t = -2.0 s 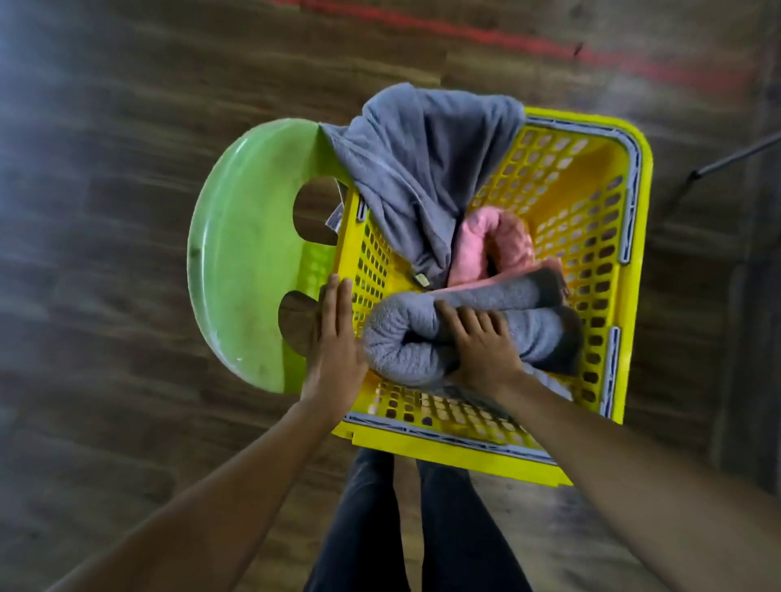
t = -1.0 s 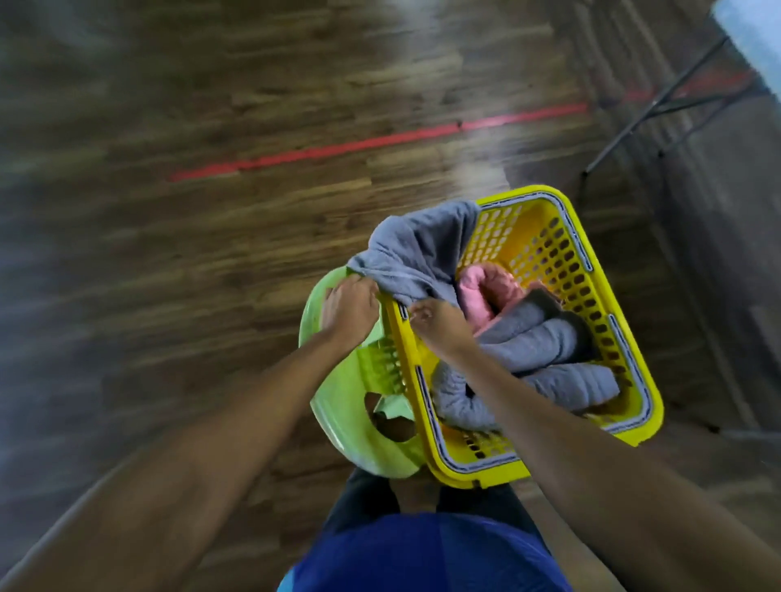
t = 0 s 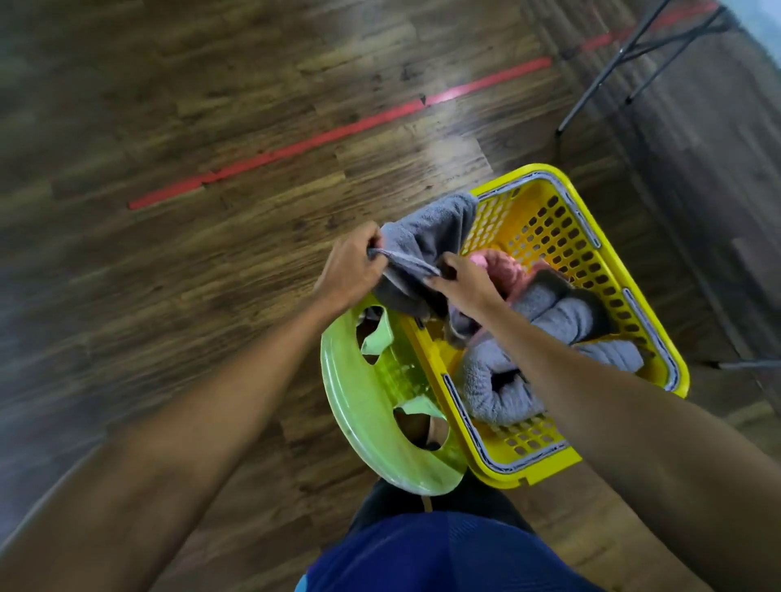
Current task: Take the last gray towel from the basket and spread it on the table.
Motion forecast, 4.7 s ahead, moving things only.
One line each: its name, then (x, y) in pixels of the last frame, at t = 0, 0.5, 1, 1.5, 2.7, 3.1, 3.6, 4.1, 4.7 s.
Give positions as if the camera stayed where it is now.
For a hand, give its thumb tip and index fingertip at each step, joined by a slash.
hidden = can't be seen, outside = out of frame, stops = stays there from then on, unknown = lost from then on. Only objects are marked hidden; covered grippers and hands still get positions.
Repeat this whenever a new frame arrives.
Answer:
gray bath towel with white label: (421, 250) (437, 267) (429, 268) (403, 266) (391, 255) (404, 261) (415, 258) (399, 250) (399, 240)
left hand: (380, 256)/(379, 251) (438, 238)/(439, 240) (424, 237)/(421, 250) (401, 223)/(397, 234) (414, 215)/(398, 215) (454, 239)/(447, 244) (454, 181)/(453, 195) (465, 206)/(480, 209) (471, 152)/(455, 170)
right hand: (424, 281)/(437, 278) (456, 247)/(468, 258) (483, 290)/(475, 284) (422, 294)/(437, 281) (453, 268)/(449, 262) (468, 253)/(464, 252) (478, 287)/(473, 280) (485, 225)/(476, 233) (501, 230)/(495, 216)

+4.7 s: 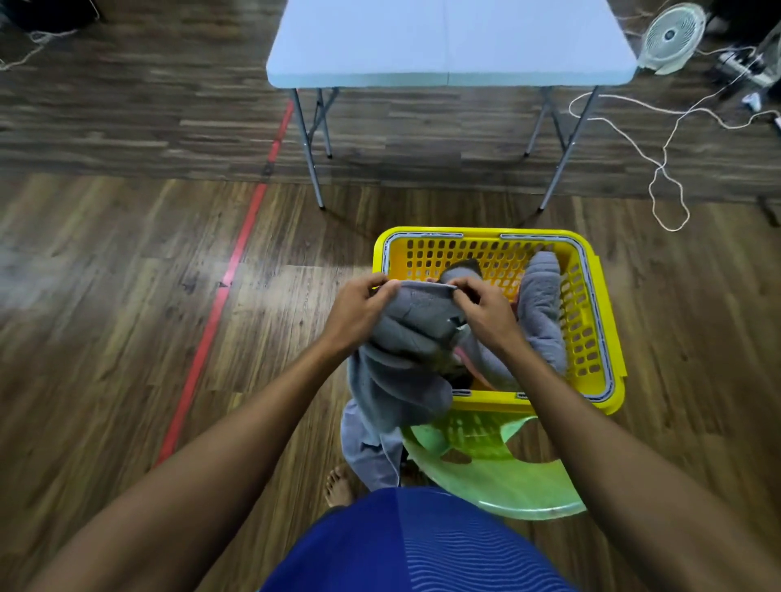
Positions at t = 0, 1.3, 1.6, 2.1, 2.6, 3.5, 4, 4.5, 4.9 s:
gray bath towel with white label: (397, 372) (365, 344) (368, 341) (377, 337) (369, 311) (354, 295) (355, 288) (354, 291) (333, 274)
left hand: (397, 280)/(396, 298) (314, 179)/(318, 185) (305, 181)/(317, 185) (362, 200)/(376, 197) (317, 180)/(328, 187) (309, 156)/(324, 159) (344, 164)/(358, 171) (351, 176)/(362, 176) (292, 147)/(302, 153)
right hand: (455, 291)/(444, 290) (380, 239)/(388, 261) (389, 223)/(381, 229) (365, 195)/(377, 195) (384, 191)/(380, 203) (386, 202)/(390, 221) (368, 178)/(357, 178) (365, 186)/(369, 179) (400, 191)/(394, 201)

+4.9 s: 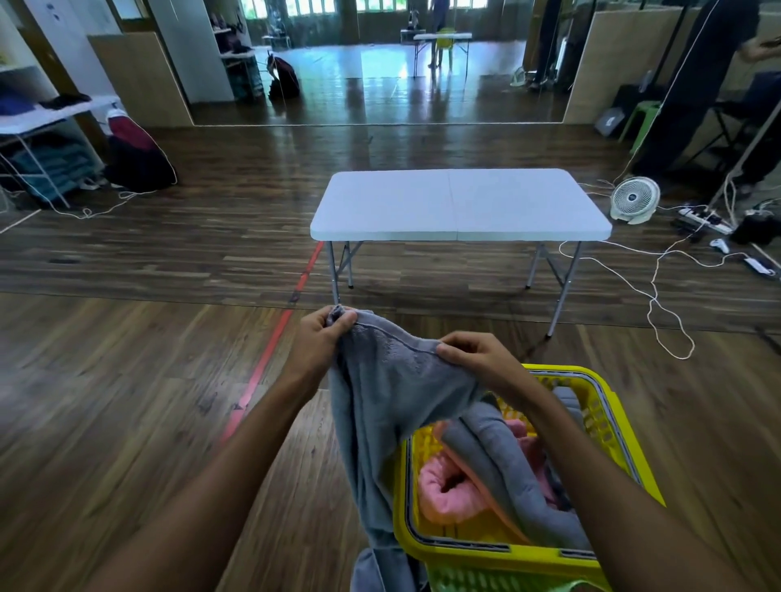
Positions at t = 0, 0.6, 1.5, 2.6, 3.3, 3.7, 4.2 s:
gray bath towel with white label: (381, 421) (332, 357) (235, 180) (243, 189) (337, 206) (355, 217) (352, 225)
left hand: (354, 314)/(361, 319) (266, 220)/(266, 227) (206, 60)/(209, 71) (179, 130)/(181, 137) (350, 201)/(357, 195) (377, 209)/(372, 216) (377, 210)/(353, 217)
right hand: (439, 348)/(433, 356) (294, 221)/(294, 229) (226, 66)/(230, 75) (277, 86)/(271, 88) (381, 153)/(383, 159) (404, 176)/(406, 176) (384, 184)/(377, 180)

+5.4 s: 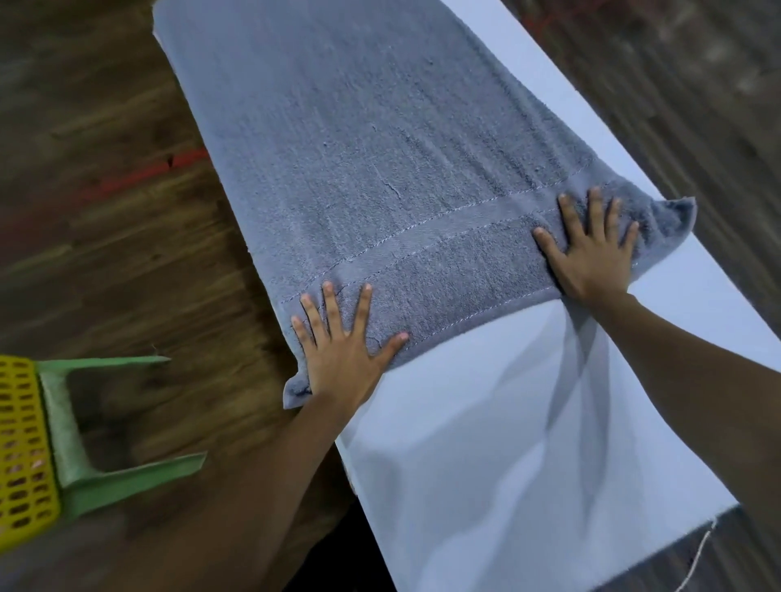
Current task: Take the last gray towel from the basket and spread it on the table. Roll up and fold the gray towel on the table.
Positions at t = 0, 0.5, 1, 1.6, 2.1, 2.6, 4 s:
gray bath towel with white label: (378, 165) (432, 247) (445, 276) (437, 270) (437, 270) (437, 270) (436, 257)
left hand: (402, 334)/(360, 285) (480, 486)/(429, 430) (510, 562)/(455, 494) (764, 472)/(756, 468) outside outside outside
right hand: (542, 231)/(568, 199) (621, 359)/(643, 317) (658, 412)/(682, 368) outside outside outside (735, 305)/(706, 321)

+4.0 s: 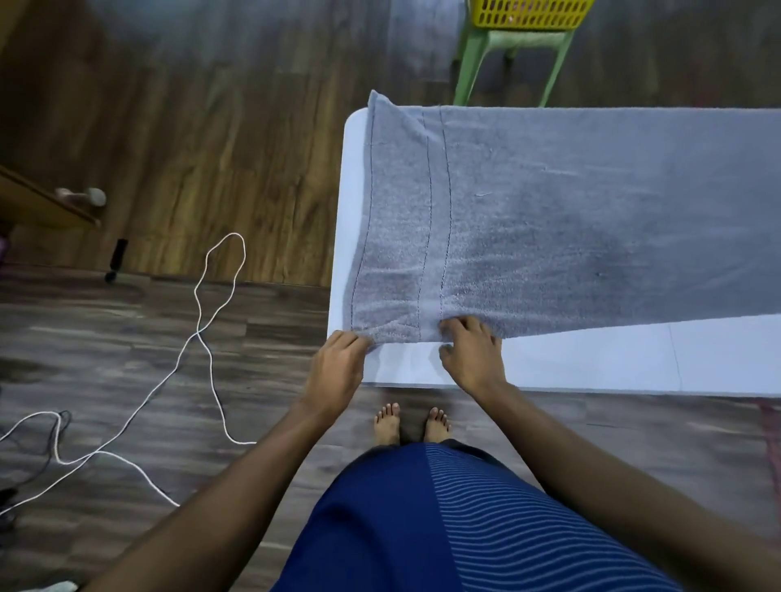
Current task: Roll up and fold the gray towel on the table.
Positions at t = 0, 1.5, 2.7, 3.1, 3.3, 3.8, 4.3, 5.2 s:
gray bath towel with white label: (561, 220) (585, 232) (641, 231) (637, 240) (628, 251) (673, 246) (688, 261) (694, 260)
left hand: (367, 347)/(368, 350) (418, 386)/(425, 375) (549, 375)/(550, 386) (550, 368)/(544, 364) (685, 384)/(667, 364) (675, 400)/(672, 408) outside outside
right hand: (447, 347)/(443, 328) (435, 386)/(435, 381) (611, 346)/(616, 358) (685, 356)/(680, 366) (704, 379)/(703, 383) (769, 379)/(767, 370) outside outside

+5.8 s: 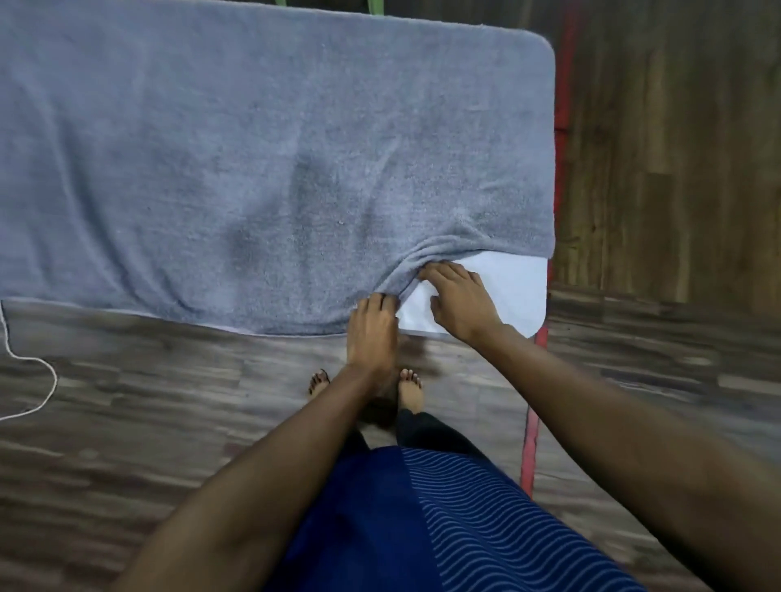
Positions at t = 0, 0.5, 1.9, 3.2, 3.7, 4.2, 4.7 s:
gray bath towel with white label: (269, 165) (265, 167) (308, 179) (188, 173) stops
left hand: (389, 323)/(393, 306) (412, 331)/(415, 323) (380, 376)/(382, 372) outside outside outside outside
right hand: (437, 298)/(422, 271) (462, 292)/(454, 287) (529, 386)/(520, 364) outside outside outside outside

